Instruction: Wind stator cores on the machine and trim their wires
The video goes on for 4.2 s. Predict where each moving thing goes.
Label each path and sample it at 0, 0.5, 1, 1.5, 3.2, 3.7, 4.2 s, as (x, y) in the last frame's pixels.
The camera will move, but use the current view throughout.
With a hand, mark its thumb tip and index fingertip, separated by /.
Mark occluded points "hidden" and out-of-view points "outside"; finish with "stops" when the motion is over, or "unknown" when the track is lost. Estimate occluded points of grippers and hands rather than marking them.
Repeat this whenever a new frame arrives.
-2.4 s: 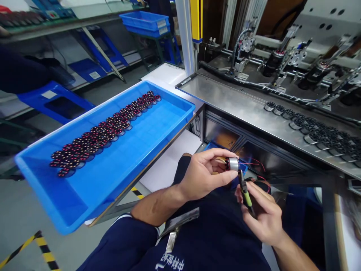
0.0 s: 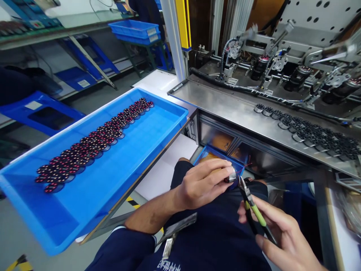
green-handled wire cutters: (252, 209) (248, 203) (247, 202) (264, 196) (215, 99) stops
stator wound with red wire: (231, 175) (227, 174) (226, 174) (220, 170) (121, 126) hidden hidden
left hand: (231, 183)/(236, 172) (227, 181)/(232, 169) (225, 180)/(231, 166) (218, 183)/(218, 150) (128, 130)/(123, 121) (152, 108)/(137, 87) outside
right hand: (256, 231)/(250, 195) (251, 225)/(244, 191) (250, 223)/(242, 191) (262, 210)/(259, 186) (210, 100)/(216, 93) unknown

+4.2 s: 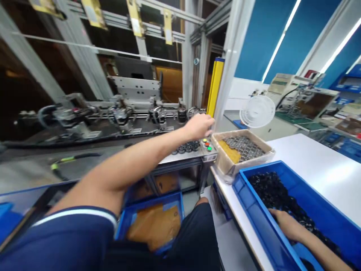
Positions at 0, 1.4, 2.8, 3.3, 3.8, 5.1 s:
bare steel stator core: hidden (259, 204) (248, 217) (250, 215) (248, 218) (246, 218)
black plastic stator end cap: hidden (267, 209) (256, 223) (252, 220) (253, 224) (253, 226)
left hand: (210, 134)/(211, 128) (266, 222)/(261, 195) (256, 234)/(251, 208) (253, 223)/(254, 211) (259, 236)/(254, 209) (250, 233)/(251, 204)

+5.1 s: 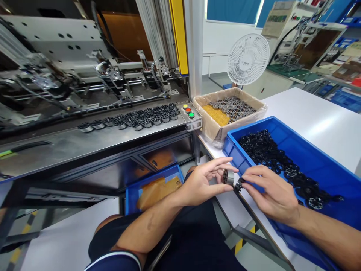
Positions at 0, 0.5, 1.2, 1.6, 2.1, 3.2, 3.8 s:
bare steel stator core: (230, 178) (236, 180) (235, 177) (233, 176) (222, 178) (230, 179) (229, 180)
black plastic stator end cap: (239, 184) (240, 185) (238, 181) (236, 180) (217, 180) (224, 178) (224, 179)
left hand: (234, 191)/(237, 163) (238, 191)/(245, 170) (240, 188)/(246, 166) (237, 182)/(243, 169) (232, 191)/(232, 168) (239, 198)/(236, 170) (237, 202)/(236, 171)
right hand: (245, 182)/(242, 180) (246, 184)/(242, 182) (243, 178)/(243, 170) (255, 153)/(250, 151) (261, 159)/(257, 156) (238, 182)/(235, 175) (239, 188)/(236, 180)

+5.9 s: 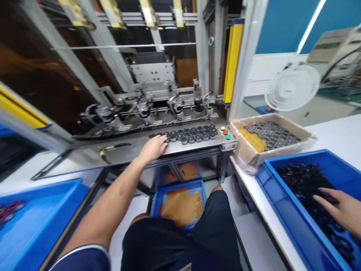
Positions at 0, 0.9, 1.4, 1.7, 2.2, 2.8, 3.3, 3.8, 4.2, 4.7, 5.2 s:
bare steel stator core: hidden hidden hidden (258, 167) (275, 221) (276, 218) (275, 218) (276, 220) (271, 212) (260, 203) (263, 208)
black plastic stator end cap: hidden hidden hidden hidden (284, 227) (283, 223) (281, 223) (283, 226) (276, 218) (256, 202) (257, 207)
left hand: (168, 142)/(171, 137) (252, 136)/(251, 132) (261, 132)/(258, 127) (265, 175)/(263, 158) (285, 253)/(282, 212) (284, 249)/(283, 211) (283, 248)/(283, 212) (283, 248)/(283, 212) (278, 228)/(286, 208) (269, 211)/(268, 202) (277, 232)/(274, 202)

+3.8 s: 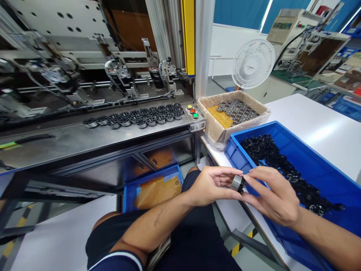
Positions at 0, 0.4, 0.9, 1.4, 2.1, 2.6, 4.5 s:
bare steel stator core: (236, 183) (233, 177) (226, 172) (226, 176) (234, 178) (232, 179) hidden
black plastic stator end cap: (241, 186) (237, 181) (222, 172) (221, 176) (229, 177) (227, 177) hidden
left hand: (241, 203)/(243, 175) (238, 189)/(245, 170) (232, 177)/(232, 170) (236, 193)/(236, 168) (241, 198)/(241, 169) (240, 199)/(240, 170) (215, 107)/(214, 103)
right hand: (242, 193)/(244, 182) (236, 193)/(240, 169) (263, 149)/(258, 142) (262, 147)/(260, 149) (240, 184)/(237, 186) (241, 183)/(236, 174) (253, 168)/(245, 169)

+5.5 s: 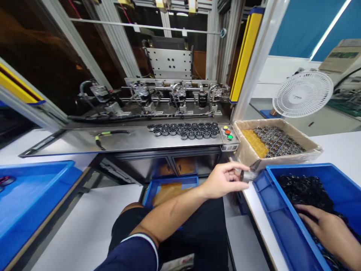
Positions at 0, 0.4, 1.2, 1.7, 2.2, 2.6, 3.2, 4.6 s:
bare steel stator core: (249, 176) (244, 213) (263, 230) (263, 231) (262, 233) (260, 227) (257, 213) (264, 235)
black plastic stator end cap: hidden (279, 213) (271, 238) (271, 238) (269, 240) (265, 236) (253, 213) (256, 230)
left hand: (252, 191)/(251, 172) (252, 240)/(253, 204) (273, 270)/(272, 222) outside/(273, 224) outside/(272, 225) (268, 250)/(270, 215) (263, 223)/(263, 210) outside/(274, 226)
right hand: (302, 212)/(294, 208) (286, 225)/(282, 218) (275, 244)/(274, 231) (276, 245)/(274, 233) (273, 249)/(273, 234) (267, 246)/(271, 233) (298, 195)/(298, 198) (274, 247)/(274, 234)

